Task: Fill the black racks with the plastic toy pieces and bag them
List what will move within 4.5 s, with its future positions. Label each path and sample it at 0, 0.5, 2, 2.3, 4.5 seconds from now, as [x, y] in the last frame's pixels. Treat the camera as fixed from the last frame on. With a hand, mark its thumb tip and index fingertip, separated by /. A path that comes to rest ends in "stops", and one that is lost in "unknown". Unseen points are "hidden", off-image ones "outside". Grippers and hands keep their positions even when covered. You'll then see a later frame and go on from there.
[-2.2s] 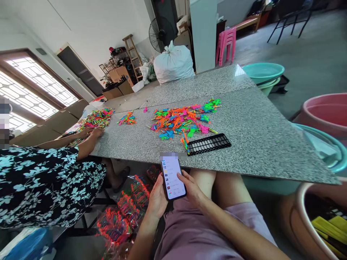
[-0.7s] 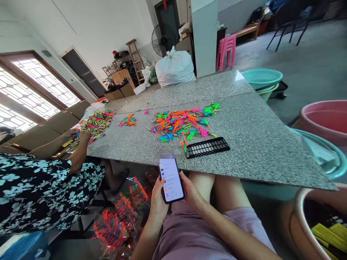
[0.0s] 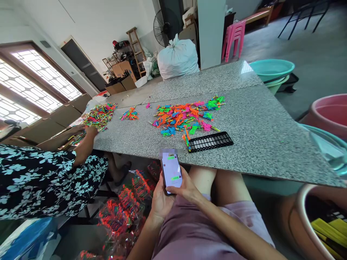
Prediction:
black smartphone: [172, 172] [168, 171] [130, 168] [120, 170] hidden
left hand: [162, 174]/[169, 169] [159, 176]/[163, 168] [135, 181]/[130, 165] [125, 182]/[122, 169] unknown
right hand: [168, 189]/[173, 166] [178, 171]/[174, 166] [181, 175]/[175, 171] [238, 120]/[244, 113] [260, 133]/[261, 126]

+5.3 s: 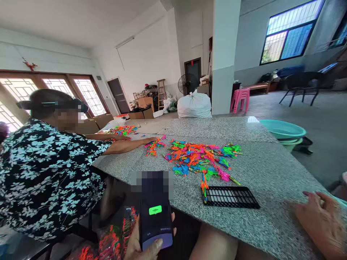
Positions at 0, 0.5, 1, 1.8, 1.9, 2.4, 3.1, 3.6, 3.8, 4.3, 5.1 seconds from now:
black smartphone: hidden [159, 212] [163, 212] [168, 212] [168, 212] [161, 209] [154, 207] [160, 208] [157, 207] [160, 208] [157, 207]

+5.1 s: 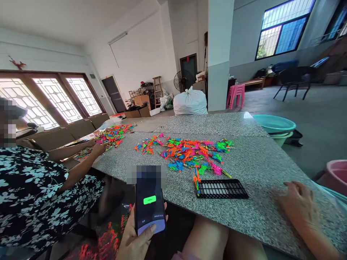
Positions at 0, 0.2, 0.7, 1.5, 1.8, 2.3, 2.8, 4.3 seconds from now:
black smartphone: [150, 201] [150, 200] [150, 199] [155, 201] [153, 204] [154, 204] [156, 205] [164, 210]
left hand: [155, 222]/[144, 196] [156, 221]/[145, 195] [155, 221]/[146, 194] [149, 209]/[150, 193] [141, 208]/[151, 195] [142, 209]/[152, 195] [143, 208]/[153, 195] [153, 212]/[161, 207]
right hand: [283, 190]/[281, 187] [288, 192]/[286, 184] [279, 187]/[278, 184] [187, 237]/[173, 218] [185, 249]/[167, 227] [185, 249]/[168, 223] [187, 252]/[172, 222] [192, 245]/[176, 219]

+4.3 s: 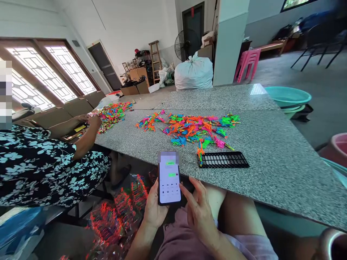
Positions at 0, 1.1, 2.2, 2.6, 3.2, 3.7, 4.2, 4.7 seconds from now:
black smartphone: [169, 178] [169, 176] [168, 178] [166, 178] [167, 178] [164, 176] [161, 177] [166, 180]
left hand: [159, 179]/[167, 175] [159, 178]/[166, 175] [157, 180]/[167, 175] [156, 179]/[165, 175] [156, 180]/[164, 176] [153, 179]/[162, 173] [150, 179]/[157, 174] [155, 181]/[163, 176]

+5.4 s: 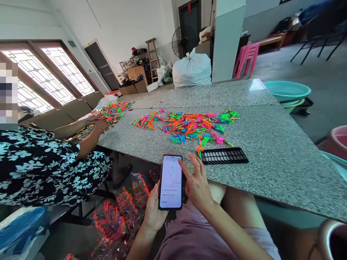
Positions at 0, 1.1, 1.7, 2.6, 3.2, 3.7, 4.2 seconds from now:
black smartphone: [171, 182] [165, 178] [164, 178] [158, 175] [159, 174] [159, 174] [157, 177]
left hand: [158, 183]/[166, 177] [153, 179]/[162, 174] [152, 181]/[161, 175] [146, 177]/[157, 173] [147, 176]/[158, 171] [146, 177]/[158, 172] [146, 179]/[156, 173]
right hand: [194, 179]/[179, 158] [192, 196]/[178, 178] [192, 196]/[178, 179] [182, 206]/[165, 197] [185, 205]/[168, 194] [181, 206]/[165, 197] [181, 206]/[164, 197]

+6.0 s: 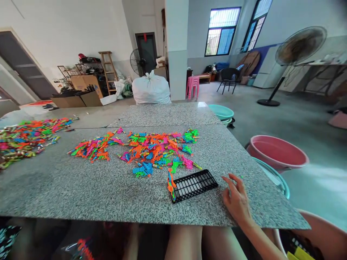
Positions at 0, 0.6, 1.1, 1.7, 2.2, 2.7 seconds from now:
pink plastic toy gun: [187, 163] [187, 163] [187, 163] [192, 187] [193, 195] [179, 192]
right hand: [227, 187]/[222, 177] [217, 183]/[210, 176] [202, 163]/[198, 163] [195, 198]/[195, 196] [187, 203]/[185, 202] [178, 199]/[177, 198]

